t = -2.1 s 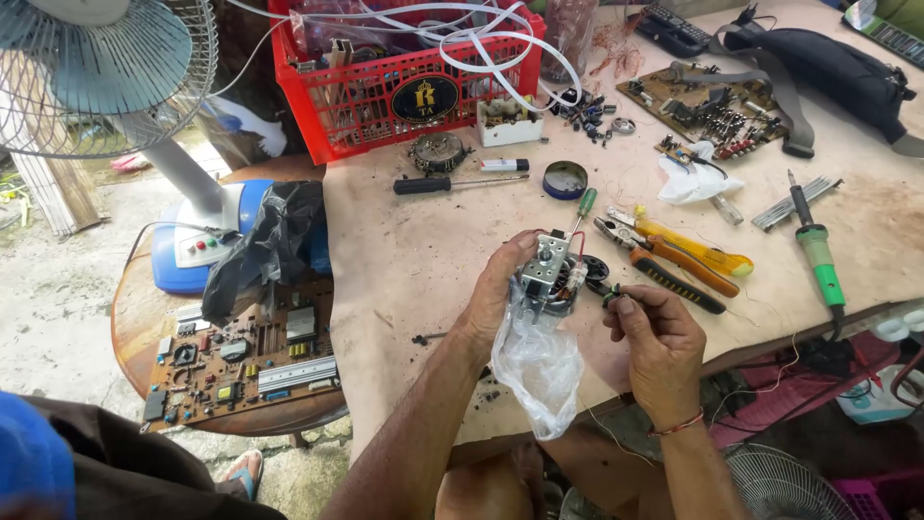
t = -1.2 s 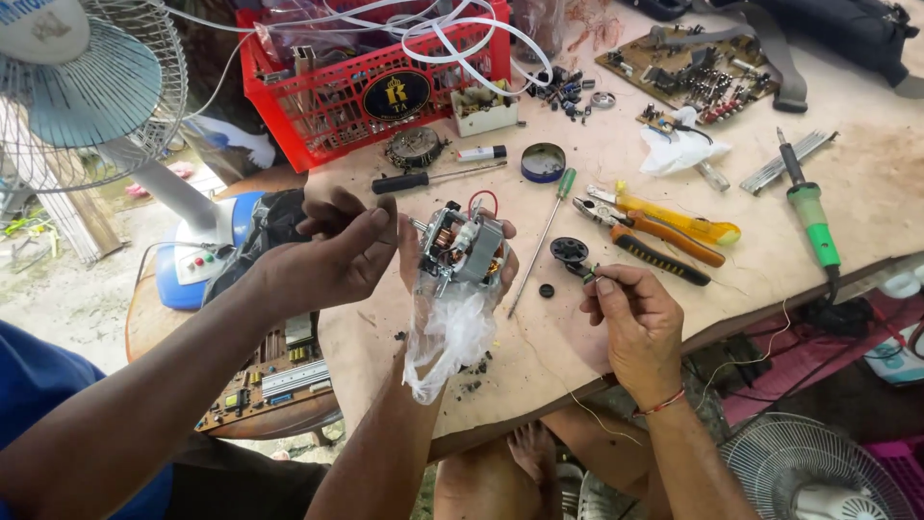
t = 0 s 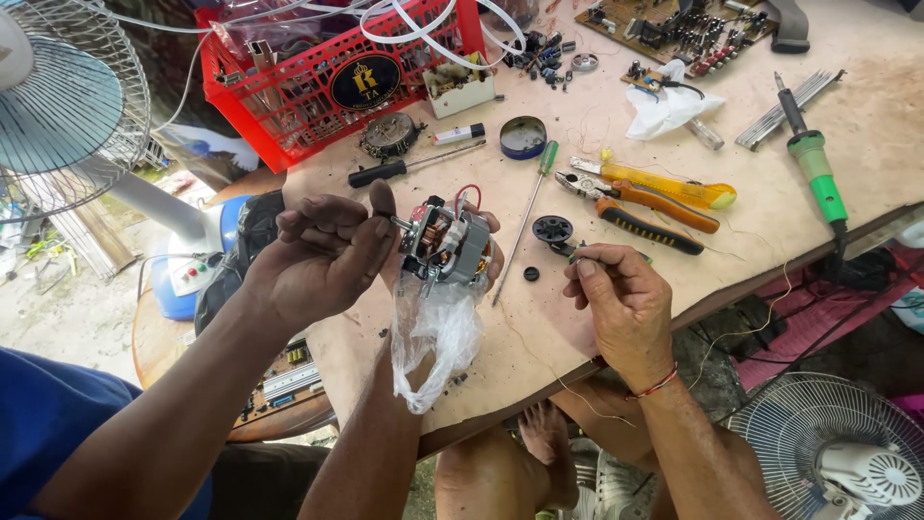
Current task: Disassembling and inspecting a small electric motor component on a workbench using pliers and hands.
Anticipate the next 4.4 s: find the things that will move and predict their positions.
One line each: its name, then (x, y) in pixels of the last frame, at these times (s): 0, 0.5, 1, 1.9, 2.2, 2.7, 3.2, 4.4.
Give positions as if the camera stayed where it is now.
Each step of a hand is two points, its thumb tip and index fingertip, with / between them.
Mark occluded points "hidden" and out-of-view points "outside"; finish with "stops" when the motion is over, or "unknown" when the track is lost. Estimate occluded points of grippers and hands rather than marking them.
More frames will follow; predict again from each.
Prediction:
small electric motor with clear plastic wrap: (446, 246) (448, 245) (454, 244) (455, 245) (452, 246) (450, 246) (478, 255) (514, 272)
small metal shaft nut: (573, 256) (574, 256) (575, 255) (574, 256) (573, 256) (577, 256) (587, 263) (586, 270)
left hand: (387, 220)/(463, 200) (373, 232)/(438, 217) (357, 281)/(409, 271) (358, 289)/(405, 284) (369, 235)/(426, 230) (417, 208)/(476, 209) (438, 228)/(491, 226) (509, 251)/(520, 242)

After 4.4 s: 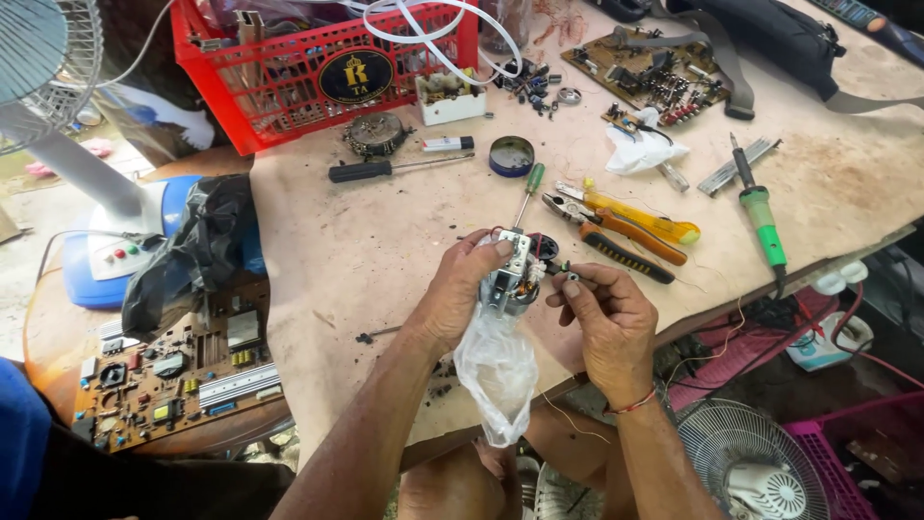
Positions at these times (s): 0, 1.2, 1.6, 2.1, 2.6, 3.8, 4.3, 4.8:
small electric motor with clear plastic wrap: (511, 272) (504, 253) (510, 258) (527, 272) (523, 271) (519, 267) (525, 264) (528, 264)
left hand: (511, 250)/(517, 243) (536, 271)/(483, 223) (542, 272)/(492, 225) (561, 291)/(518, 234) (551, 295)/(513, 233) (557, 290)/(503, 230) (547, 268)/(512, 226) (545, 262)/(518, 228)
right hand: (567, 284)/(571, 271) (569, 284)/(573, 271) (573, 278)/(572, 265) (574, 297)/(586, 277) (568, 303)/(572, 274) (576, 297)/(572, 267) (579, 288)/(565, 270) (579, 287)/(567, 268)

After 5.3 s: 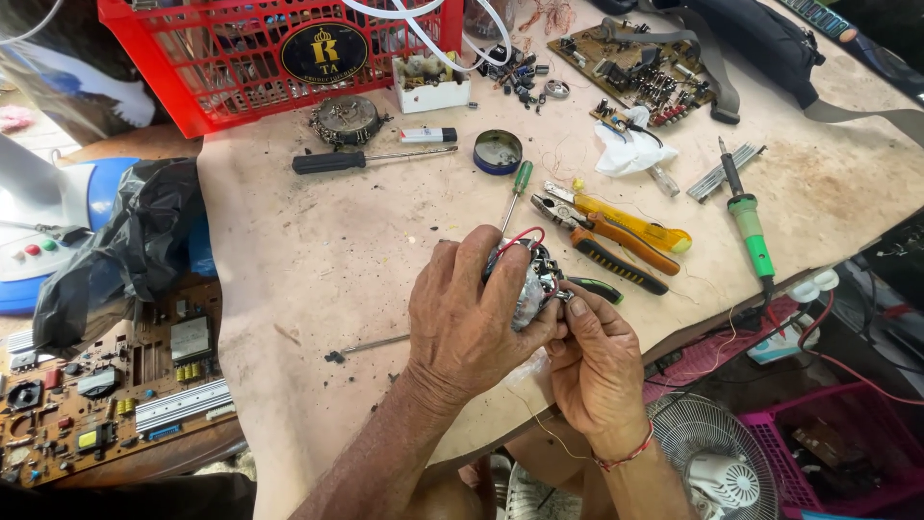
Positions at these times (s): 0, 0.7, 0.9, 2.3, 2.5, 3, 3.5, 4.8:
right hand: (574, 305)/(563, 285) (584, 303)/(569, 308) (583, 302)/(572, 311) (575, 306)/(566, 292) (573, 309)/(569, 289) stops

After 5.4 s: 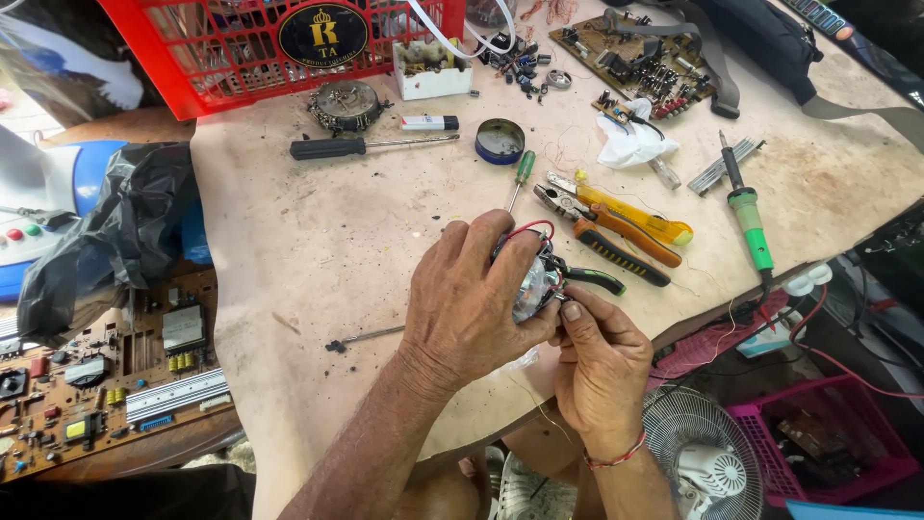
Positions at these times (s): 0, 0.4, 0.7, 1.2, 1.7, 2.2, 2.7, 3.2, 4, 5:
small electric motor with clear plastic wrap: (533, 280) (532, 280) (531, 278) (530, 278) (531, 280) (531, 279) (529, 279) (531, 280) (532, 285) (509, 289)
small metal shaft nut: (563, 298) (567, 301) (565, 299) (567, 298) (565, 298) (565, 298) (561, 300) (567, 299) (569, 307) (546, 324)
left hand: (543, 295)/(533, 241) (549, 302)/(530, 235) (548, 301)/(532, 234) (545, 301)/(525, 236) (547, 300)/(529, 234) (545, 303)/(527, 234) (546, 304)/(528, 234) (548, 306)/(531, 237) (555, 315)/(529, 243) (537, 338)/(521, 276)
right hand: (569, 309)/(573, 288) (567, 312)/(587, 294) (569, 311)/(576, 294) (571, 307)/(575, 288) (571, 308)/(579, 291) (571, 310)/(577, 294) (563, 314)/(575, 299) (569, 312)/(580, 289) (570, 319)/(578, 304) (569, 348)/(541, 346)

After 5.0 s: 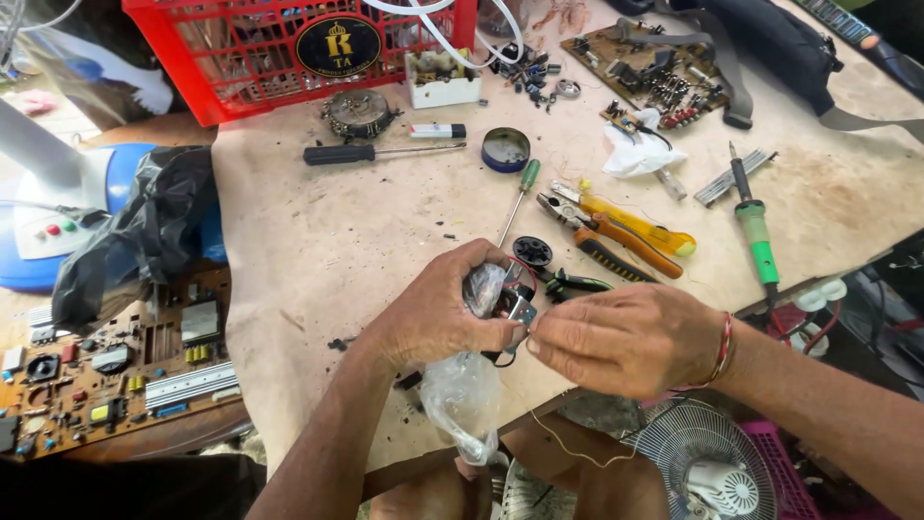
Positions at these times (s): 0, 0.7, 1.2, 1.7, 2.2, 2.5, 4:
small electric motor with clear plastic wrap: (500, 296) (496, 287) (498, 277) (499, 278) (500, 278) (502, 282) (505, 286)
small metal shaft nut: (528, 331) (537, 306) (551, 294) (555, 293) (560, 294) stops
left hand: (523, 344)/(513, 284) (525, 302)/(505, 261) (532, 301)/(492, 242) (532, 301)/(490, 240) (536, 302)/(491, 242) (539, 308)/(495, 247) (544, 311)/(494, 251)
right hand: (549, 354)/(523, 351) (559, 310)/(539, 302) (557, 301)/(555, 289) (564, 295)/(559, 281) (562, 302)/(562, 283) stops

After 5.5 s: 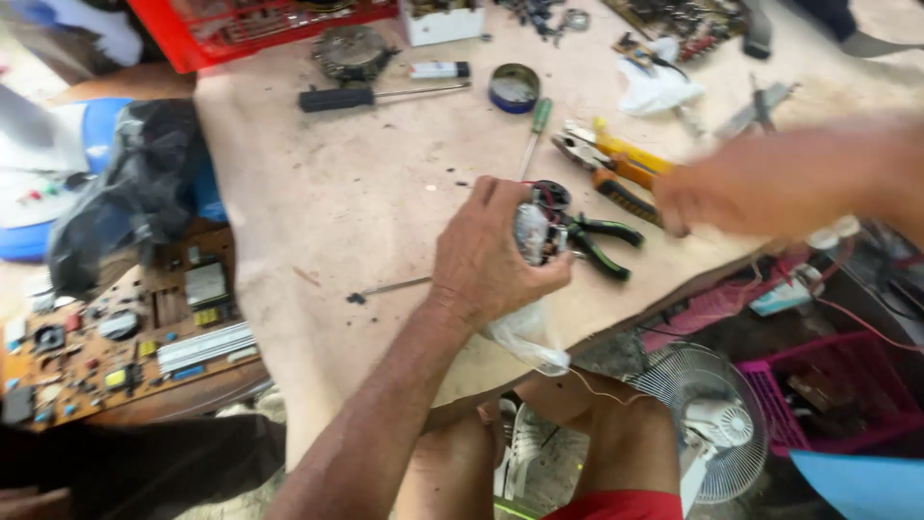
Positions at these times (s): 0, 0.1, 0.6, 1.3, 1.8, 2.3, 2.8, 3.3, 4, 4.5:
left hand: (571, 259)/(533, 194) (559, 251)/(530, 188) (567, 256)/(529, 191) (567, 255)/(523, 199) (572, 252)/(521, 199) (575, 250)/(522, 194) (572, 248)/(520, 191) (571, 253)/(523, 192) (567, 253)/(523, 192) (567, 240)/(516, 185)
right hand: (671, 203)/(682, 236) (614, 345)/(578, 335) (655, 213)/(637, 220) (595, 249)/(586, 237) (593, 245)/(585, 234) (583, 244)/(593, 234) (589, 245)/(594, 226) (583, 249)/(584, 236) (586, 255)/(575, 247) (585, 242)/(578, 238)

